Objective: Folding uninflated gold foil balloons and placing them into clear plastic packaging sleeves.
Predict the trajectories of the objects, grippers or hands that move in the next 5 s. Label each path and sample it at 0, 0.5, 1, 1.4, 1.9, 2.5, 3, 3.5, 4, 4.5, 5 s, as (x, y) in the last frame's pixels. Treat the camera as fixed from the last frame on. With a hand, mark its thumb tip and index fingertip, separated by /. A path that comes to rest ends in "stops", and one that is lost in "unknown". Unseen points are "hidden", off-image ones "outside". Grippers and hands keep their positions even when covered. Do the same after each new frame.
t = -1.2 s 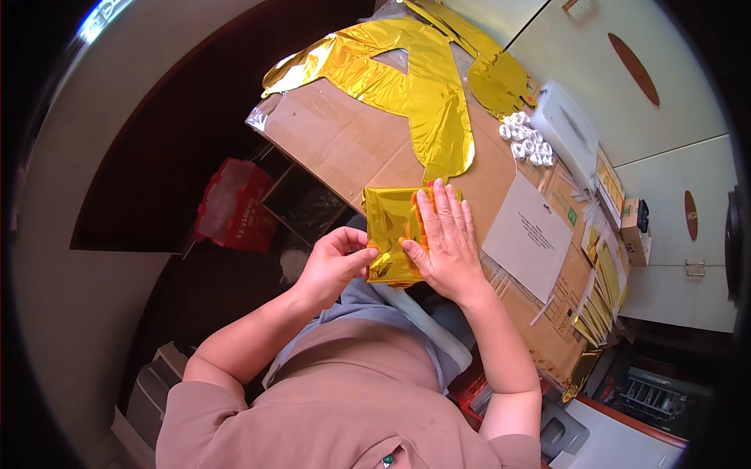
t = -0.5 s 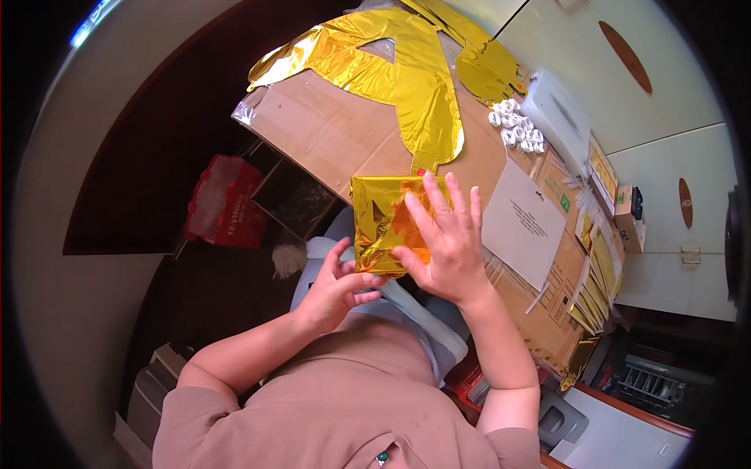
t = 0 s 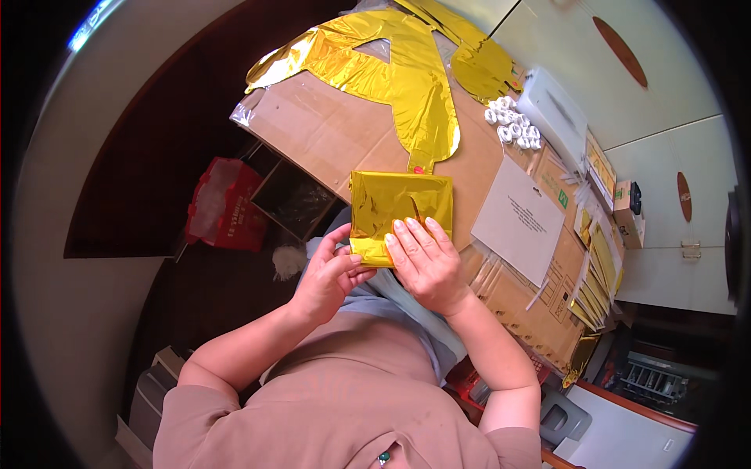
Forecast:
folded gold foil balloon: (401, 213) (401, 217) (400, 216) (399, 213) (400, 214) (400, 224) (404, 235) (400, 252) (399, 249) stops
left hand: (354, 252)/(353, 224) (351, 249)/(370, 246) (363, 277)/(375, 250) (372, 271)/(376, 247) (367, 273)/(368, 241) (372, 252)/(373, 240) (378, 269)/(380, 242) (355, 220)/(365, 222) (352, 214)/(367, 219) (351, 208)/(367, 219) (342, 209)/(332, 206)
right hand: (399, 259)/(393, 235) (400, 263)/(397, 239) (394, 270)/(393, 237) (389, 272)/(390, 237) (396, 263)/(392, 240) (403, 289)/(407, 267) (401, 269)/(390, 262) (398, 287)/(389, 282) (391, 285)/(381, 278) (395, 283)/(383, 278) (396, 280)/(385, 274)

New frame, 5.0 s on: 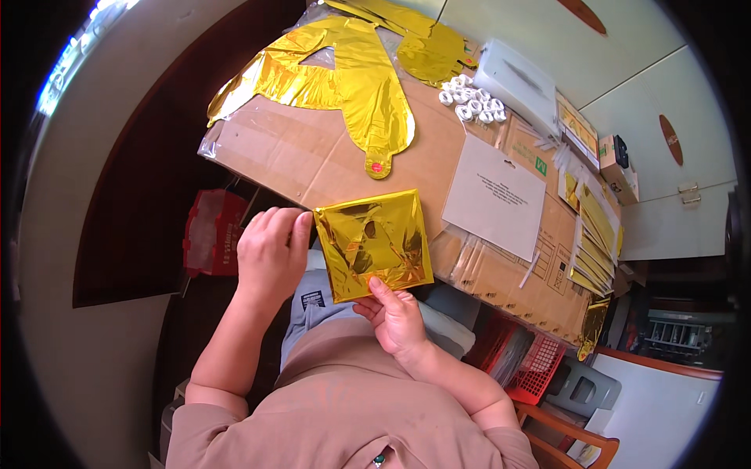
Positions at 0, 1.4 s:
folded gold foil balloon: (373, 244) (386, 232)
left hand: (306, 219)/(298, 219) (322, 193)/(331, 171)
right hand: (377, 280)/(365, 275) (385, 268)/(377, 265)

